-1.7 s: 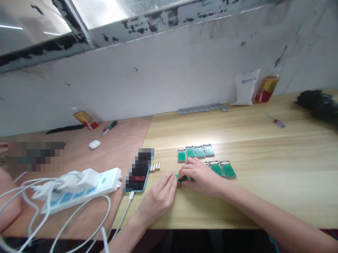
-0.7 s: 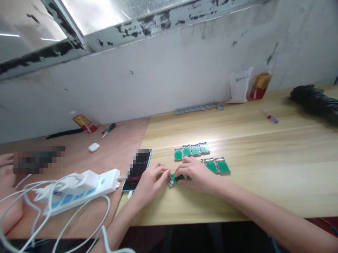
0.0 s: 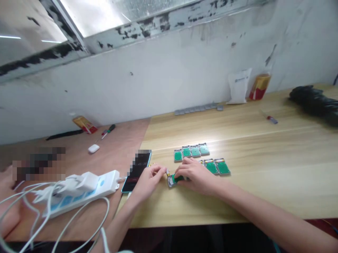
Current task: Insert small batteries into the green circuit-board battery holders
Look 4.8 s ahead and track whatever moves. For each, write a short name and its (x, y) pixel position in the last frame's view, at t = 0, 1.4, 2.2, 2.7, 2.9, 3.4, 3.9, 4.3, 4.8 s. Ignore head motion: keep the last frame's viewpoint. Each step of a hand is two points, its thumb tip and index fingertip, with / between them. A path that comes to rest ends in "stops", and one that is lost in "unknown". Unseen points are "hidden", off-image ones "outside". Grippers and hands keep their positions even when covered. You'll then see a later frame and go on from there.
green circuit-board battery holder: (174, 181) (176, 180) (218, 141) (191, 155) (177, 168) (177, 171) (175, 166) stops
small yellow and silver battery: (167, 173) (148, 175) (147, 178) stops
left hand: (168, 167)/(167, 178) (147, 183)/(151, 181) (161, 181)/(165, 177) (184, 178)/(186, 173) (173, 173)/(174, 165) (180, 180)/(177, 167) (181, 181)/(188, 175) (185, 182)/(189, 178) (182, 178)/(188, 176)
right hand: (179, 183)/(176, 181) (178, 185)/(178, 180) (217, 145)/(219, 143) (193, 158)/(196, 157) (178, 170)/(180, 168) (185, 171)/(190, 169) (193, 184)/(190, 184) (193, 179)/(191, 182) (193, 178)/(190, 180)

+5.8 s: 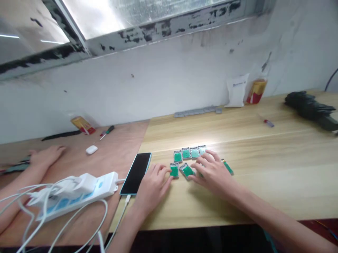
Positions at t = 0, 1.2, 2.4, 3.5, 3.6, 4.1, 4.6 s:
left hand: (169, 176)/(171, 172) (201, 175)/(202, 175) (158, 184)/(163, 179) (133, 185)/(120, 189) (134, 186)/(119, 190) unknown
right hand: (190, 174)/(193, 170) (209, 177)/(203, 180) (206, 181)/(200, 175) (209, 178)/(201, 174) (209, 178)/(201, 174) (211, 178)/(203, 172) (218, 173)/(214, 167)

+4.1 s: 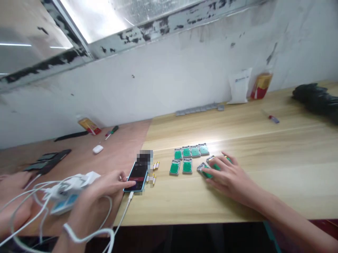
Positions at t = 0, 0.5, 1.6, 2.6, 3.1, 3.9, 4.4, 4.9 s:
green circuit-board battery holder: (204, 171) (204, 171) (203, 170) hidden hidden hidden hidden (196, 165)
green circuit-board battery holder: (226, 160) hidden hidden hidden hidden hidden hidden (219, 157)
right hand: (210, 176)/(202, 171) (218, 171)/(214, 166) (211, 165)/(211, 162) (214, 167)/(209, 161) (215, 168)/(209, 162) (215, 167)/(209, 161) (215, 169)/(209, 162) (217, 165)/(214, 157)

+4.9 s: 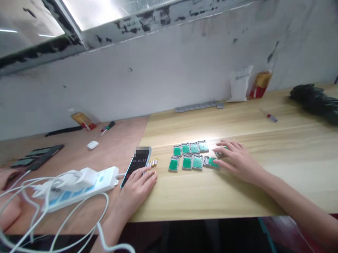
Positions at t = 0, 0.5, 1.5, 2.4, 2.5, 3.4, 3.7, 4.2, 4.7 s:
green circuit-board battery holder: (219, 154) (225, 155) (227, 156) (227, 156) (227, 156) (227, 157) (223, 162) (218, 162) (219, 168)
small yellow and silver battery: hidden hidden hidden hidden hidden hidden (155, 176) (156, 175) (164, 170)
left hand: (153, 181)/(158, 177) (198, 164)/(201, 161) (222, 159)/(223, 158) (160, 176)/(164, 169) (164, 177)/(168, 167) (156, 179)/(162, 174) (156, 177)/(158, 169) (156, 177)/(161, 173) (165, 173)/(167, 169)
right hand: (216, 162)/(213, 154) (230, 159)/(223, 157) (230, 159)/(226, 159) (228, 163)/(228, 157) (228, 163)/(228, 157) (228, 163)/(225, 156) (226, 172)/(222, 163) (223, 171)/(217, 155) (224, 179)/(220, 163)

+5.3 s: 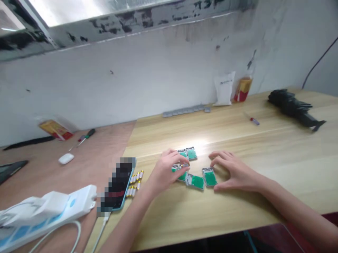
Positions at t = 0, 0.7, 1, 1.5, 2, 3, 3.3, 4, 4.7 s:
green circuit-board battery holder: (195, 181) (195, 181) (195, 181) (195, 181) (195, 181) (189, 182) (193, 178) (193, 180) (181, 179)
small yellow and silver battery: (138, 186) (138, 186) (138, 186) (138, 186) (138, 186) (149, 179) (186, 169) (191, 172) hidden
small yellow and silver battery: (184, 166) (205, 166) (207, 168) (208, 167) hidden hidden hidden hidden hidden
left hand: (190, 168)/(190, 166) (208, 171)/(209, 167) (208, 169)/(207, 170) (203, 168)/(203, 165) (137, 192)/(136, 184) (154, 185)/(154, 182) (189, 177)/(191, 177) (192, 176)/(196, 176) (134, 199)/(136, 194)
right hand: (216, 191)/(212, 171) (215, 189)/(212, 170) (214, 189)/(210, 170) (214, 184)/(210, 167) (209, 186)/(196, 176) (198, 197)/(191, 176) (198, 196)/(194, 175) (198, 195)/(195, 174) (186, 187)/(179, 176)

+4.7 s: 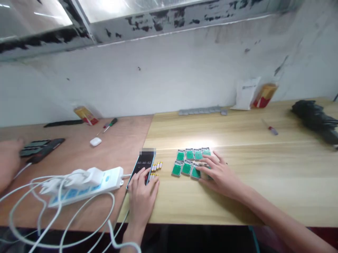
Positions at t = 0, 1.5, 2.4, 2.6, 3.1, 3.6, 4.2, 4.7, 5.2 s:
green circuit-board battery holder: (187, 168) hidden (183, 173) (185, 176) (185, 178) stops
small yellow and silver battery: hidden hidden hidden (153, 180) (160, 180) (176, 171) (184, 170) (186, 171) hidden
small yellow and silver battery: (155, 177) (196, 169) hidden hidden hidden hidden hidden hidden hidden
left hand: (157, 182)/(158, 178) (199, 172)/(200, 173) (156, 182)/(154, 180) (156, 182)/(154, 178) (158, 183)/(160, 181) (174, 175)/(177, 170) (180, 175)/(187, 169) (184, 172)/(187, 173) (183, 178)/(187, 171)
right hand: (201, 179)/(196, 170) (201, 187)/(196, 171) (186, 181)/(186, 176) (191, 183)/(189, 181) (190, 185)/(192, 180) (188, 186)/(187, 167) (187, 185)/(187, 170) stops

